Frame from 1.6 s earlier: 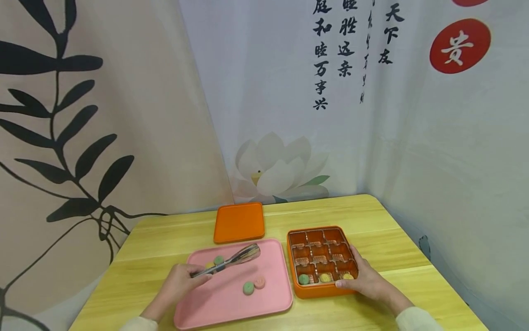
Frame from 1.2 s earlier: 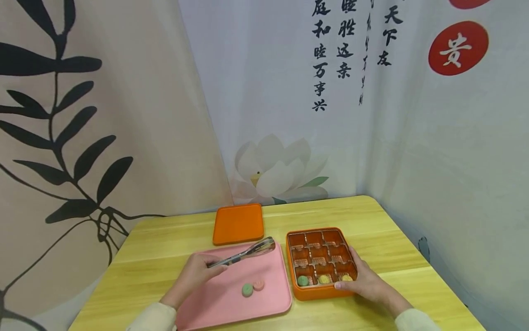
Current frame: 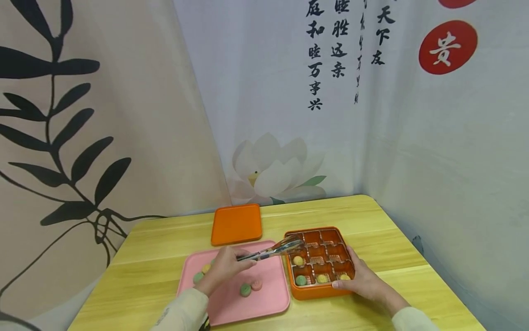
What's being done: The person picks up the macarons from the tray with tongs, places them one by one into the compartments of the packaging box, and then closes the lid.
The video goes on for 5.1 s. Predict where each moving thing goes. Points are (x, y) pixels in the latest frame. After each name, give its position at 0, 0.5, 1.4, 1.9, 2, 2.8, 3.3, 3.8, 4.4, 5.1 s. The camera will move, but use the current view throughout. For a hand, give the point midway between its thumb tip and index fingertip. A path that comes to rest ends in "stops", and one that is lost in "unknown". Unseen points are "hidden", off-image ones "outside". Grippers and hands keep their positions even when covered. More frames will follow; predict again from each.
metal tongs: (270, 252) (265, 248) (240, 251) (221, 259) (218, 262) (208, 285) (208, 292) (210, 297) (210, 294) (211, 288)
green macaron: (246, 289) (246, 289) (246, 289) (246, 289) (246, 289) (246, 289) (246, 289) (246, 289) (241, 285) (241, 277)
left hand: (251, 261) (246, 258) (221, 259) (203, 271) (200, 274) (189, 295) (189, 305) (188, 310) (189, 308) (190, 302)

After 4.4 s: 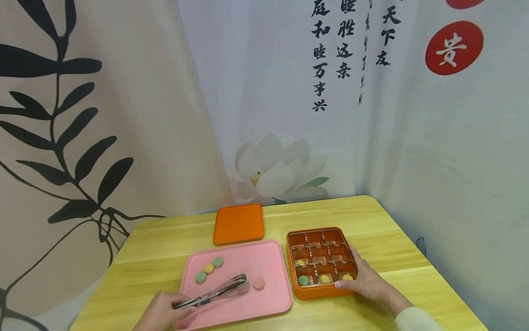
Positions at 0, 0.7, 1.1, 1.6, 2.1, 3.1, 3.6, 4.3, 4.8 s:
metal tongs: (212, 294) (213, 289) (223, 276) (244, 261) (267, 251) (293, 248) (289, 246) (280, 243) (270, 243)
green macaron: (243, 286) (243, 278) (252, 266) (273, 252) (294, 243) (319, 261) stops
left hand: (191, 309) (192, 302) (203, 288) (224, 272) (248, 262) (273, 258) (268, 257) (260, 252) (250, 253)

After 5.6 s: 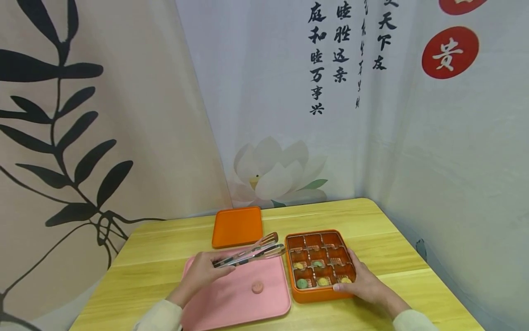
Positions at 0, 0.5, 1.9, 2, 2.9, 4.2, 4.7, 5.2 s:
metal tongs: (248, 254) (232, 263) (220, 293) (220, 294) (220, 293) (234, 274) (253, 260) (277, 250)
pink macaron: (257, 287) (257, 287) (257, 287) (257, 287) (254, 285) (265, 263) (282, 250) (304, 242)
left hand: (230, 264) (213, 274) (201, 305) (201, 305) (202, 305) (216, 284) (235, 271) (259, 261)

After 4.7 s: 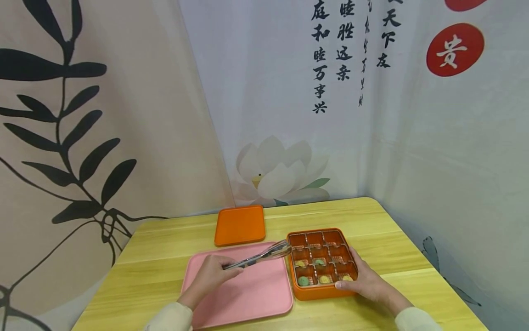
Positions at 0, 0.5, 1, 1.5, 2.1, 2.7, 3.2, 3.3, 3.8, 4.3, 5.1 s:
metal tongs: (256, 258) (280, 248) (307, 247) (305, 245) (292, 240) (262, 239) (238, 240) (233, 239) (208, 250) (177, 272) (169, 293)
pink macaron: (285, 248) (307, 240) (334, 242) (338, 260) stops
left hand: (238, 269) (262, 259) (286, 258) (285, 255) (273, 250) (244, 251) (221, 252) (217, 252) (190, 262) (161, 286) (151, 307)

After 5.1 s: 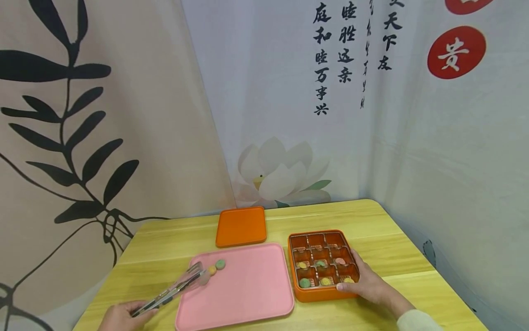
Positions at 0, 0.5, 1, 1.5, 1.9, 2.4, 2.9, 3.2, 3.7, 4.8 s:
metal tongs: (169, 294) (169, 297) (169, 296) (175, 284) (194, 271) (222, 256) (247, 243) (263, 241) (275, 242) (254, 240)
green macaron: (203, 279) (203, 279) (200, 276) (204, 262) (222, 255) (248, 241) (272, 229) (287, 229) (300, 251) (300, 251)
left hand: (152, 308) (151, 313) (149, 314) (157, 300) (177, 286) (205, 269) (230, 255) (246, 253) (258, 252) (236, 254)

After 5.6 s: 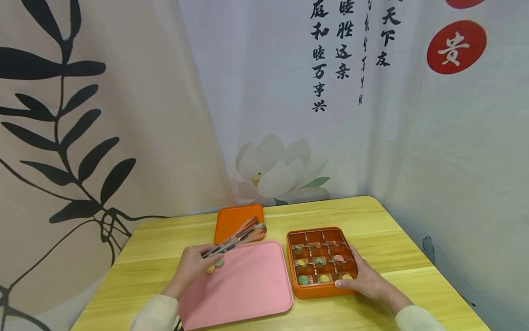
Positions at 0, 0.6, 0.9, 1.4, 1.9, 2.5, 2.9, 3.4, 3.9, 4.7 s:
metal tongs: (234, 239) (220, 244) (208, 250) (188, 263) (177, 276) (179, 285) (177, 286) (177, 285) (183, 280) (202, 267)
yellow macaron: (210, 268) (210, 268) (210, 268) (210, 268) (210, 268) (210, 268) (210, 268) (206, 266) (213, 263) (227, 251)
left hand: (217, 254) (203, 257) (193, 261) (173, 276) (161, 291) (161, 301) (160, 302) (158, 302) (165, 296) (185, 282)

